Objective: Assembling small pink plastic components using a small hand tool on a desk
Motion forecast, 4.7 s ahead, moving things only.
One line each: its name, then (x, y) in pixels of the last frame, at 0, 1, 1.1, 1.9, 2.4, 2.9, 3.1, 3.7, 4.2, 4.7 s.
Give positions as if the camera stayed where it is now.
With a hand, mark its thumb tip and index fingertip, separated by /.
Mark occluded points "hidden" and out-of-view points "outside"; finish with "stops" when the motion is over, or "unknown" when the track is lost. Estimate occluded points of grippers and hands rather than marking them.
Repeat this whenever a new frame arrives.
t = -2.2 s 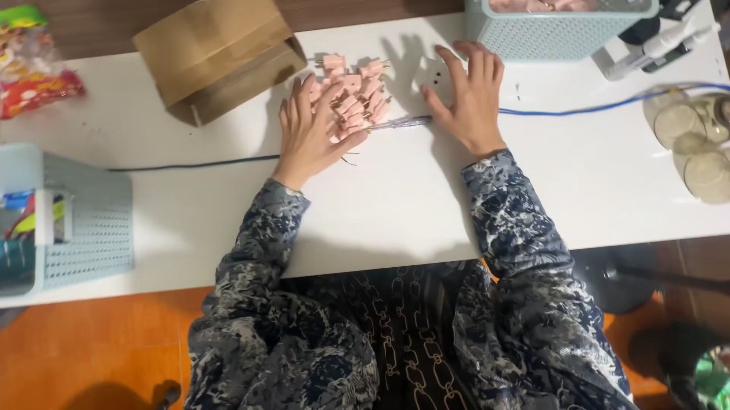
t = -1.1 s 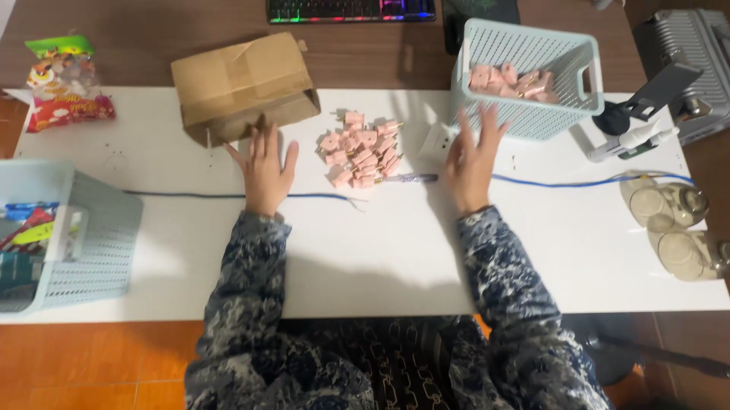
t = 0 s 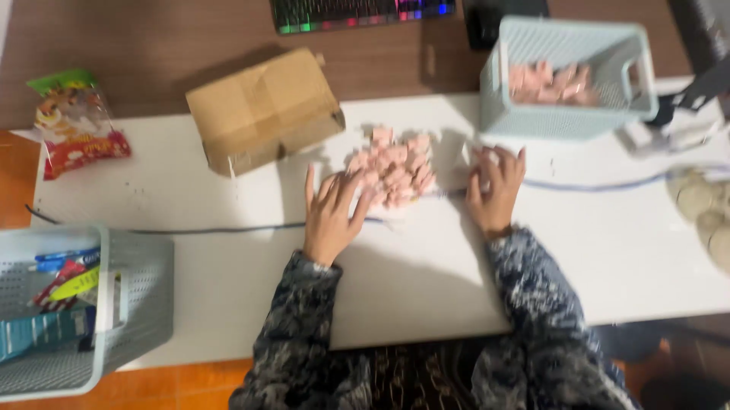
small clear-handled screwdriver: (449, 194) (449, 194) (449, 194) (449, 194) (449, 194) (443, 185) (442, 187) (460, 171) (486, 175) (435, 200)
dark blue wire with stripped ends: (245, 229) (245, 229) (245, 229) (245, 229) (245, 229) (245, 229) (269, 220) stops
left hand: (369, 194)/(364, 171) (382, 196)/(369, 165) (339, 169)/(314, 150) (366, 185)/(354, 157) (378, 191)/(369, 161) (375, 212)/(365, 191) (361, 212)/(356, 205) (380, 200)/(367, 188) (379, 200)/(379, 181) (388, 207)/(396, 188)
right hand: (476, 170)/(474, 152) (454, 172)/(450, 159) (472, 164)/(473, 145) (526, 121)/(546, 94) (472, 166)/(473, 139) (451, 187)/(455, 175) (450, 187)/(454, 179) (458, 173)/(457, 165) (477, 174)/(470, 162) (412, 206)/(413, 193)

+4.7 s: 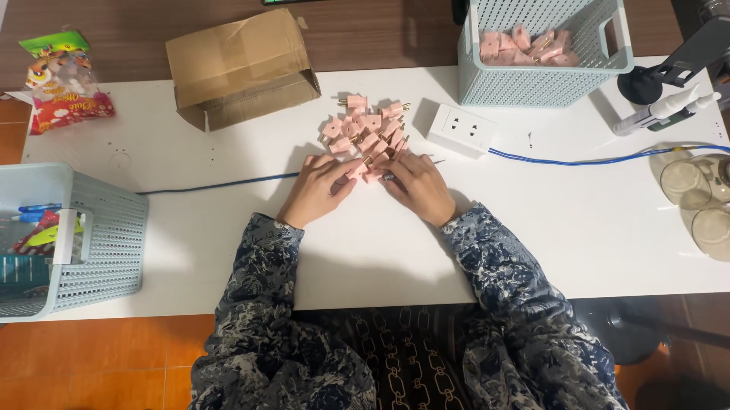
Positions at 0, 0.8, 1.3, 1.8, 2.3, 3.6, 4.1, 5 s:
small clear-handled screwdriver: (399, 173) (414, 169) (406, 152) (422, 143) (457, 141) (405, 180) stops
pile of pink plugs: (367, 137) (373, 132) (378, 104) stops
left hand: (355, 180)/(362, 161) (391, 166)/(390, 129) (392, 133)/(395, 99) (321, 150)/(310, 140) (323, 169)/(317, 162) (363, 173)/(361, 174) (367, 180)/(364, 183) (363, 177)/(361, 181)
right hand: (381, 181)/(382, 168) (400, 173)/(404, 154) (399, 152)/(398, 124) (417, 148)/(415, 136) (451, 144)/(441, 135) (379, 175)/(380, 168) (380, 179)/(381, 177) (383, 180)/(384, 165)

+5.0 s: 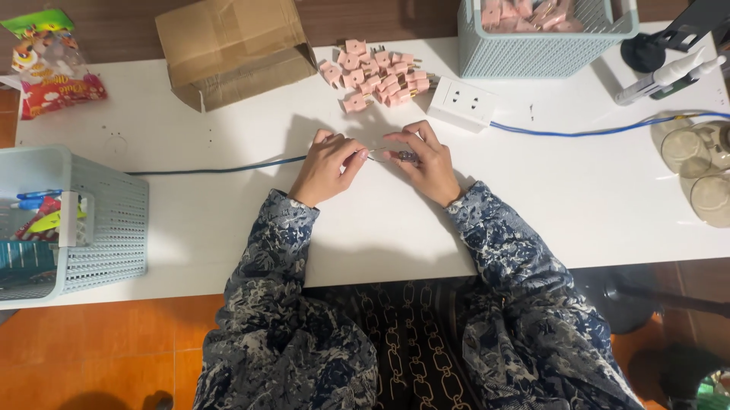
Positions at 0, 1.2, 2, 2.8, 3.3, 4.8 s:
small clear-handled screwdriver: (406, 156) (403, 164) (459, 109) (428, 129) (428, 130) (389, 148)
dark blue wire with stripped ends: (237, 169) (233, 171) (215, 153) stops
pink two-pin plug: (356, 104) (356, 104) (354, 104) (365, 155) (364, 148) (382, 163)
left hand: (366, 153)/(364, 157) (362, 148)/(359, 151) (358, 118)/(349, 97) (376, 163)/(383, 158) (387, 169)/(375, 159) (383, 175)/(372, 161)
right hand: (386, 155)/(387, 140) (381, 161)/(383, 152) (443, 112)/(451, 88) (429, 128)/(437, 101) (425, 129)/(433, 103) (395, 150)/(384, 126)

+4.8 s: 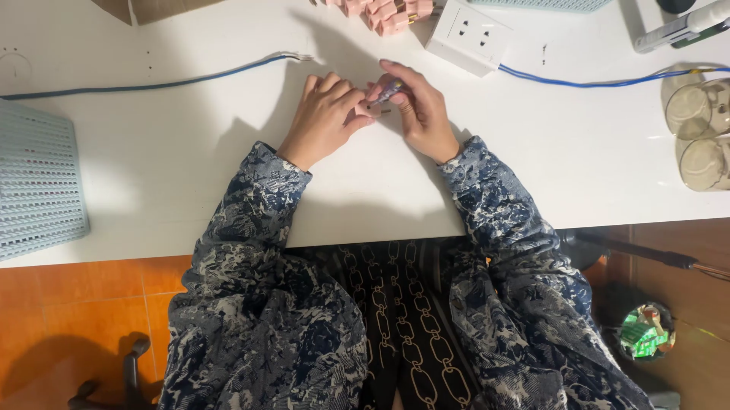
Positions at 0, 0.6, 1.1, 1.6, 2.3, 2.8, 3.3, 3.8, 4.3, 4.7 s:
right hand: (394, 96)/(383, 64) (384, 96)/(376, 78) (385, 101)/(379, 82) (386, 103)/(376, 78) (383, 105)/(377, 76) (379, 109)/(376, 85) (381, 110)/(377, 83) (379, 107)/(378, 80) (382, 107)/(378, 81) (382, 106)/(379, 73)

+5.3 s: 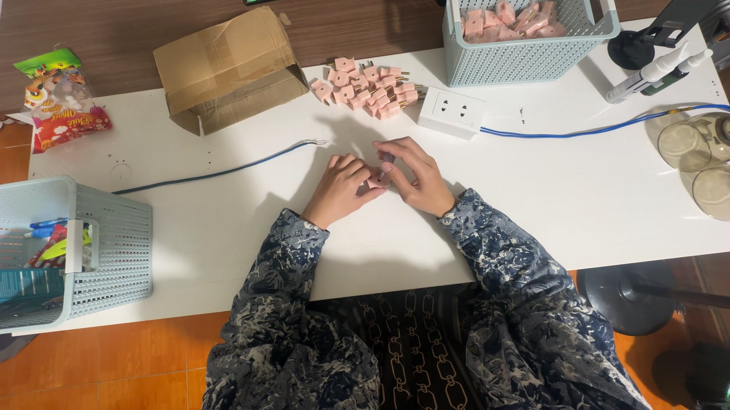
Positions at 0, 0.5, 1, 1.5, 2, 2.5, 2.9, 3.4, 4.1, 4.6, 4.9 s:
small clear-handled screwdriver: (386, 162) (384, 165) (387, 161) (389, 159) (386, 157) (387, 158) (385, 166) (386, 169) (383, 167) (390, 156) (411, 143)
left hand: (384, 190)/(371, 180) (383, 190)/(375, 178) (383, 190)/(373, 179) (382, 191)/(373, 179) (384, 191)/(373, 180) (384, 190)/(372, 181) (385, 193)/(371, 185) (386, 202)/(380, 186) (385, 198)/(374, 189) (385, 193)/(374, 182) (376, 242)/(355, 206)
right hand: (384, 164)/(377, 142) (383, 166)/(376, 148) (384, 165)/(377, 141) (388, 164)/(378, 140) (388, 164)/(381, 136) (388, 164)/(382, 138) (386, 171)/(381, 152) (380, 183)/(381, 166) (383, 175)/(383, 159) (393, 161)/(389, 136) (417, 146)/(425, 116)

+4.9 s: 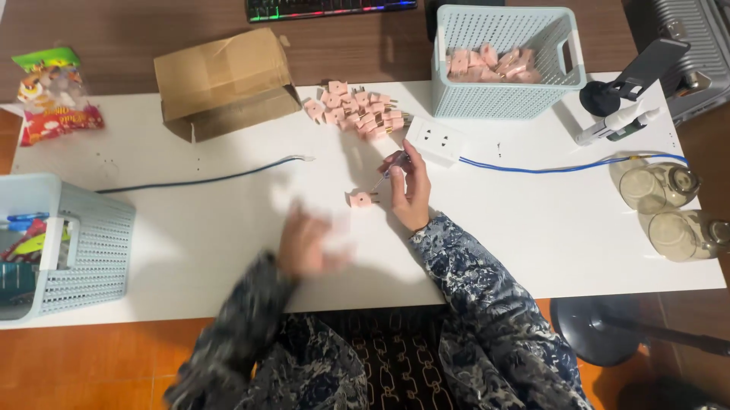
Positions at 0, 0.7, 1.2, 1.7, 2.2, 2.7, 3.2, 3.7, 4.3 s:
left hand: (353, 257)/(334, 221) (326, 325)/(337, 310) (321, 334)/(339, 317) (315, 358)/(339, 338) (331, 345)/(357, 325) (318, 342)/(351, 320) (351, 251)/(355, 205) (369, 217)/(372, 189) (372, 207)/(371, 182)
right hand: (396, 169)/(405, 141) (381, 172)/(383, 154) (387, 170)/(383, 151) (385, 166)/(383, 148) (392, 165)/(392, 145) (390, 168)/(386, 149) (389, 162)/(393, 138) (397, 162)/(404, 135) (398, 161)/(405, 136)

